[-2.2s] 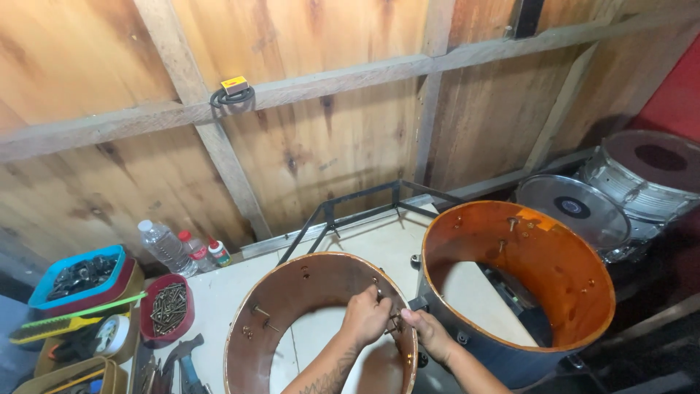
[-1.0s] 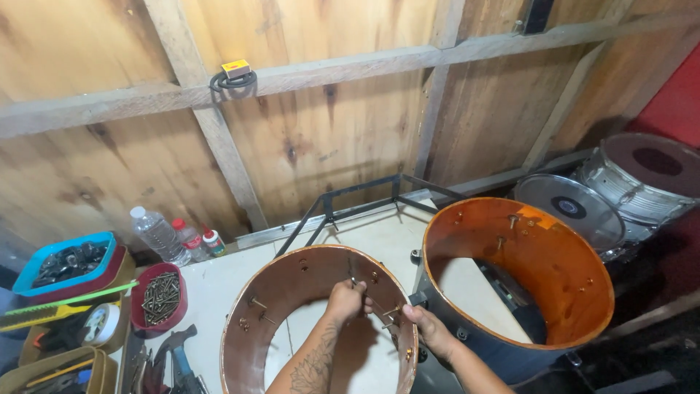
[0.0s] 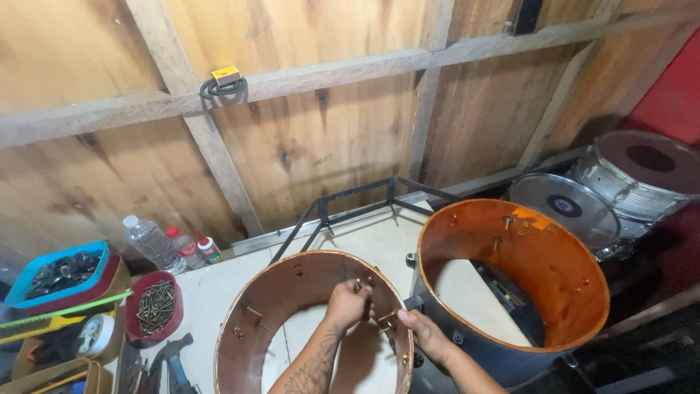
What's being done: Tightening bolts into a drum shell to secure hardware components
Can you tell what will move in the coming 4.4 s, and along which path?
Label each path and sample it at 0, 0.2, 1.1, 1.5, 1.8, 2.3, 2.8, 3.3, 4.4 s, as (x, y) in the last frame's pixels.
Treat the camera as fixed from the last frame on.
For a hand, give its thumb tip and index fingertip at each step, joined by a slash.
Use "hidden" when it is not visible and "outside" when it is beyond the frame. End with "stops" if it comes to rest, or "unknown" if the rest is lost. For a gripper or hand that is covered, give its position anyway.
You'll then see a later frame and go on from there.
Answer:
small metal wrench: (370, 305) (367, 306) (370, 309) (370, 306) (370, 306) (372, 305) (381, 303) (388, 318) hidden
left hand: (369, 287)/(369, 294) (364, 288)/(365, 296) (358, 295)/(361, 297) (362, 290)/(363, 295) (361, 291)/(363, 295) (364, 289)/(361, 297) (374, 293)/(371, 301) (386, 307)/(380, 310) outside
right hand: (399, 312)/(380, 327) (399, 312)/(383, 330) (399, 312)/(400, 337) (399, 310)/(392, 337) (399, 310)/(399, 331) (398, 309)/(398, 333) (398, 307)/(398, 333) (398, 306)/(396, 336) (392, 356)/(415, 327)

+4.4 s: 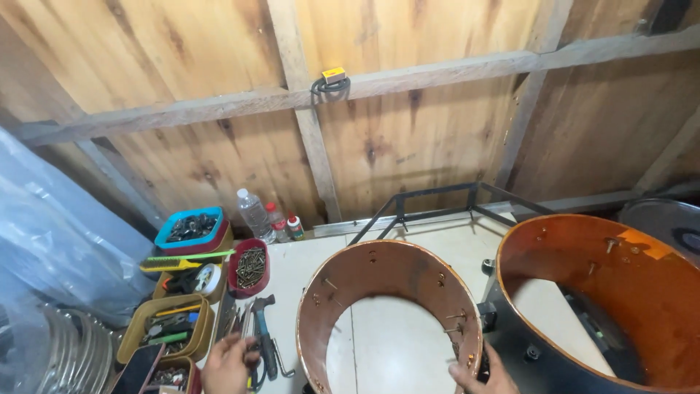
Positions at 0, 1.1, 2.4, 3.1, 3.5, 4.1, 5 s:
small metal wrench: hidden (360, 291) (332, 313) (348, 292) (347, 288) (347, 280) (343, 298)
brown drum shell: (389, 328) (397, 315) (398, 314) stops
left hand: (242, 338)/(241, 333) (323, 304)/(310, 278) (313, 302)/(302, 291) stops
right hand: (455, 356)/(484, 336) (361, 292)/(361, 289) (344, 334)/(329, 321) (349, 284)/(346, 289) (348, 281)/(345, 285) (347, 272)/(345, 276) (345, 296)/(347, 296)

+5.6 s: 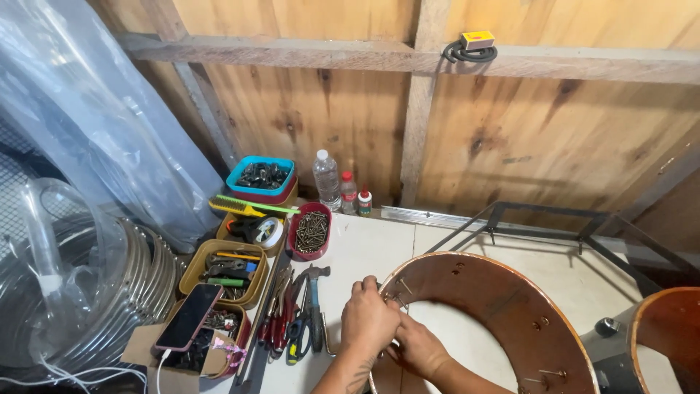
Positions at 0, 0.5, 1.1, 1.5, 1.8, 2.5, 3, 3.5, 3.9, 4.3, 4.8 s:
small metal wrench: (394, 334) (386, 337) (393, 328) (398, 321) (402, 315) (434, 293) (417, 297) (417, 291) (413, 292) (412, 283) (409, 286)
right hand: (386, 342)/(383, 325) (392, 340)/(384, 323) (391, 336)/(383, 317) (394, 329)/(389, 313) (400, 321)/(391, 303) (431, 288)/(425, 288) (424, 284)/(416, 285) (421, 284)/(413, 285) (414, 285)/(409, 286) (411, 276)/(410, 281) (409, 280)/(408, 280)

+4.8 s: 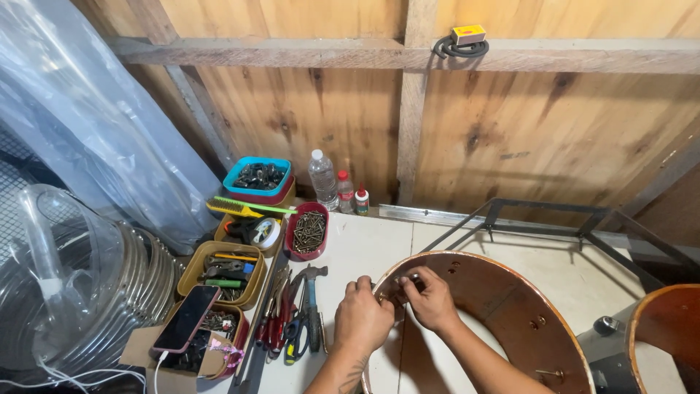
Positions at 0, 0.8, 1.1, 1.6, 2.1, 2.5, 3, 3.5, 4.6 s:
small metal wrench: (405, 286) (404, 287) (411, 286) (409, 289) (406, 287) (404, 287) (410, 281) (413, 282) (421, 283)
left hand: (381, 302)/(368, 285) (383, 302)/(368, 285) (383, 301)/(369, 286) (383, 301)/(369, 286) (383, 301)/(368, 284) (383, 302)/(369, 285) (383, 301)/(368, 284) (381, 301)/(368, 286) (369, 311)/(370, 299)
right hand: (405, 279)/(405, 279) (408, 283)/(408, 282) (417, 279)/(415, 283) (414, 282)/(413, 284) (410, 281)/(409, 283) (402, 277)/(404, 288) (422, 267)/(414, 278) (416, 273)/(413, 277) (429, 272)/(426, 281)

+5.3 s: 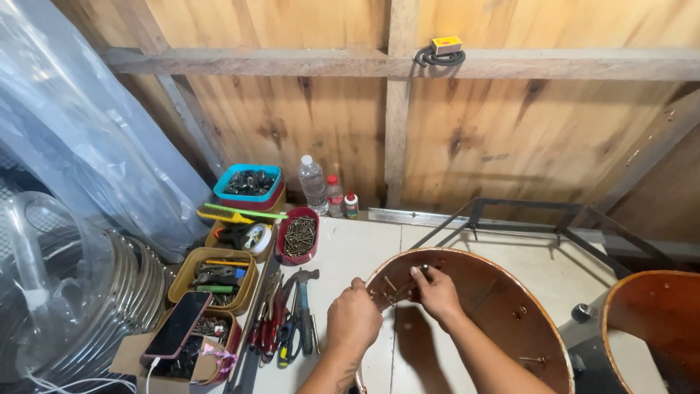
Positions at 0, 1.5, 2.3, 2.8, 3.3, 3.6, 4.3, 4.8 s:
small metal wrench: (408, 283) (373, 276) (369, 274) (371, 270) (370, 272) (379, 270) (409, 257) (409, 269)
left hand: (362, 304)/(359, 292) (370, 300)/(360, 291) (367, 302)/(358, 292) (374, 299)/(360, 291) (367, 303)/(360, 302) (358, 305)/(361, 294) (362, 308)/(359, 297) (375, 297)/(362, 277)
right hand: (414, 267)/(415, 280) (382, 272)/(374, 274) (385, 272)/(370, 279) (387, 276)/(371, 276) (362, 259)/(381, 258) (385, 243)/(403, 248) (424, 237)/(440, 251) (413, 251)/(430, 264)

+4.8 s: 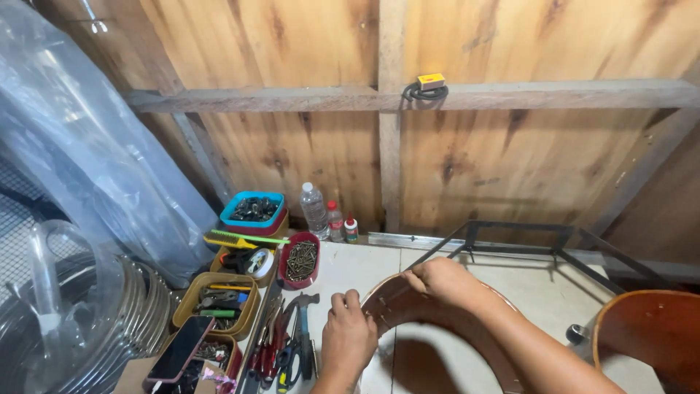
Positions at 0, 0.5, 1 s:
small metal wrench: (402, 291) (500, 321) (487, 364)
brown drum shell: (446, 352) (459, 356) (453, 365)
left hand: (370, 320)/(358, 299) (376, 318)/(370, 315) (290, 315)/(286, 325)
right hand: (406, 274)/(424, 287) (519, 302)/(548, 334) (503, 347)/(527, 369)

